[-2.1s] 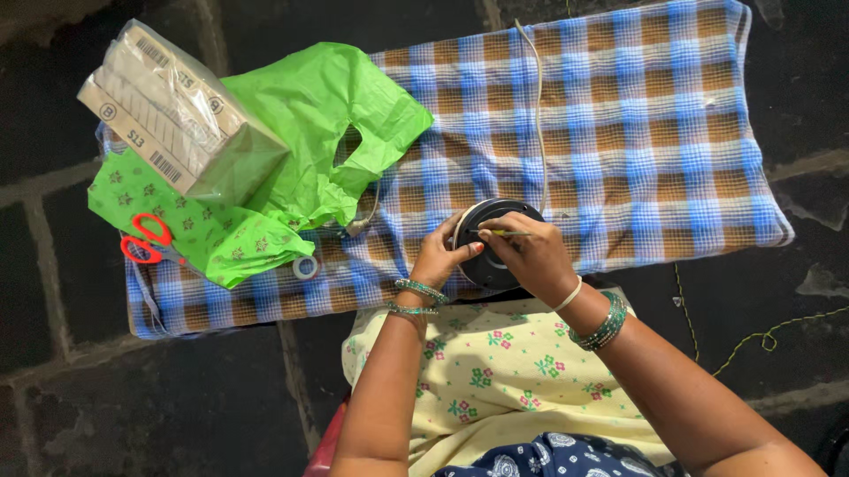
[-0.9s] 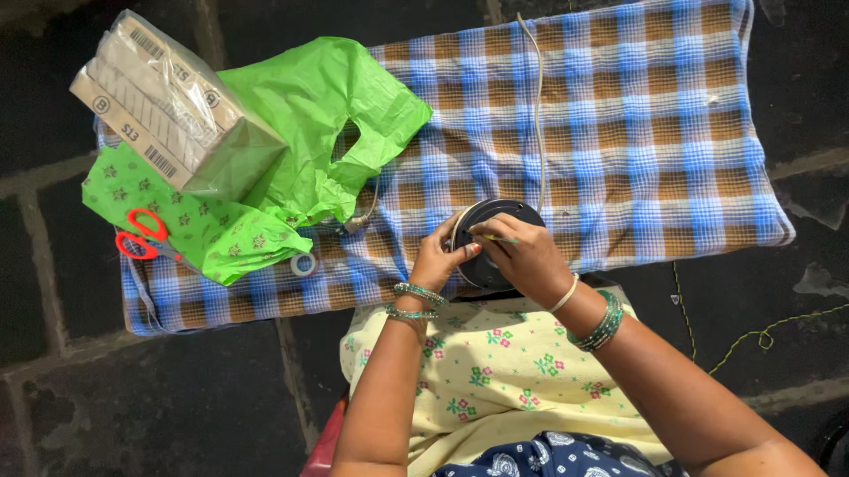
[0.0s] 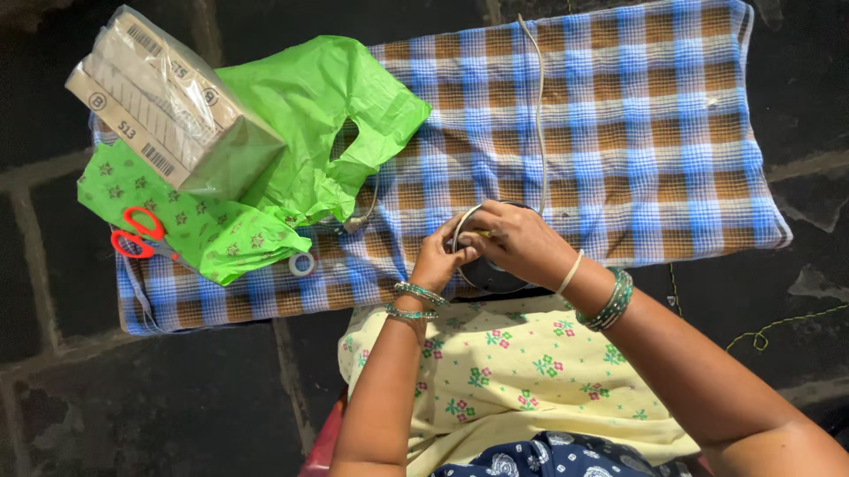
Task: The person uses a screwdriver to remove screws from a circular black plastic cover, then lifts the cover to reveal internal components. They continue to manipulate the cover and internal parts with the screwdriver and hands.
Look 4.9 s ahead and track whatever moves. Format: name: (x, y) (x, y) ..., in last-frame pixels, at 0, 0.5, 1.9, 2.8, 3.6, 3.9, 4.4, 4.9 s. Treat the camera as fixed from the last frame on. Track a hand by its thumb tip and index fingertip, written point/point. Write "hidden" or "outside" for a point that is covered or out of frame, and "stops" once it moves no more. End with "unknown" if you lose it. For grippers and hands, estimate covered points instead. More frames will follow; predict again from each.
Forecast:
yellow-handled screwdriver: (483, 235) (484, 237) (475, 238) hidden hidden (474, 237) (562, 210) (632, 233)
round black plastic cover: (496, 254) (497, 254) (494, 255) (496, 257) (493, 257) (494, 258) (498, 242) (477, 221)
cream extension cord reel body: (483, 249) (484, 249) (482, 250) (484, 250) (481, 249) (482, 249) (478, 236) (465, 184)
left hand: (477, 251)/(469, 214) (477, 252)/(468, 214) (476, 253)/(464, 215) (478, 253)/(466, 214) (477, 252)/(464, 214) (476, 251)/(462, 213) (479, 244)/(461, 204) (476, 203)/(498, 172)
right hand: (469, 242)/(465, 228) (474, 245)/(468, 236) (468, 249)/(463, 238) (470, 247)/(466, 235) (471, 247)/(470, 236) (473, 248)/(475, 234) (550, 222)/(538, 215) (623, 237)/(617, 230)

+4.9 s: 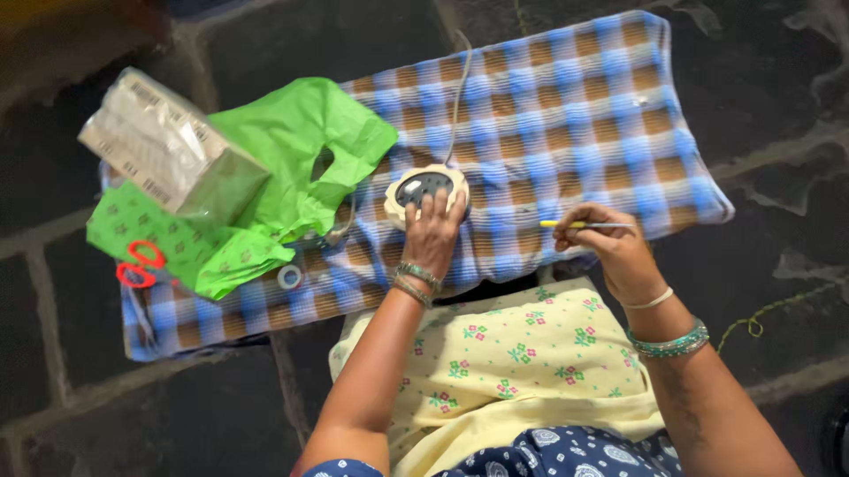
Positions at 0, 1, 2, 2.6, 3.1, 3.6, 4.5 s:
yellow-handled screwdriver: (578, 225) (575, 231) (468, 227) (484, 227) (543, 247) (598, 277) (562, 321)
round black plastic cover: (442, 230) (397, 196) (425, 232) (422, 225) stops
cream extension cord reel body: (426, 197) (384, 206) (426, 248) (423, 239) stops
left hand: (446, 217)/(461, 187) (384, 210)/(352, 178) (411, 244)/(388, 222) (404, 238)/(378, 217) (491, 257)/(498, 256) (493, 259)/(501, 264) (464, 263)/(472, 281)
right hand: (572, 230)/(565, 224) (575, 226)/(561, 230) (466, 236)/(468, 223) (477, 227)/(472, 236) (543, 228)/(531, 230) (615, 252)/(603, 248) (594, 300)/(580, 300)

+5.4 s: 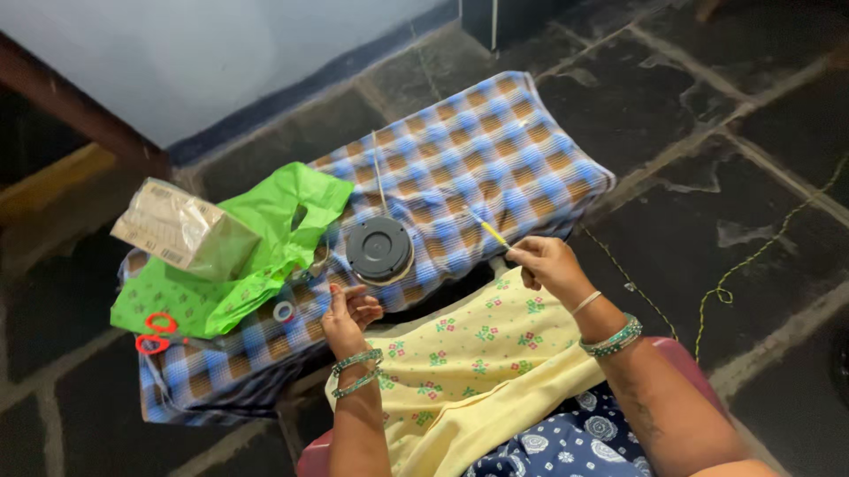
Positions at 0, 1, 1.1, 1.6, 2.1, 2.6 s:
yellow-handled screwdriver: (492, 232) (477, 205) (479, 212) (479, 212) (479, 212) hidden
round black plastic cover: (378, 246) (378, 246) (378, 246) (376, 242) (362, 204) (447, 190)
left hand: (334, 288)/(360, 289) (364, 288)/(357, 280) (369, 289)/(362, 283) (373, 265)/(355, 253) (367, 224)/(352, 213) (355, 284)/(346, 273)
right hand: (510, 253)/(508, 258) (479, 231)/(480, 220) (447, 245)/(445, 236) (417, 248)/(420, 236) (405, 244)/(375, 215) (478, 193)/(477, 196)

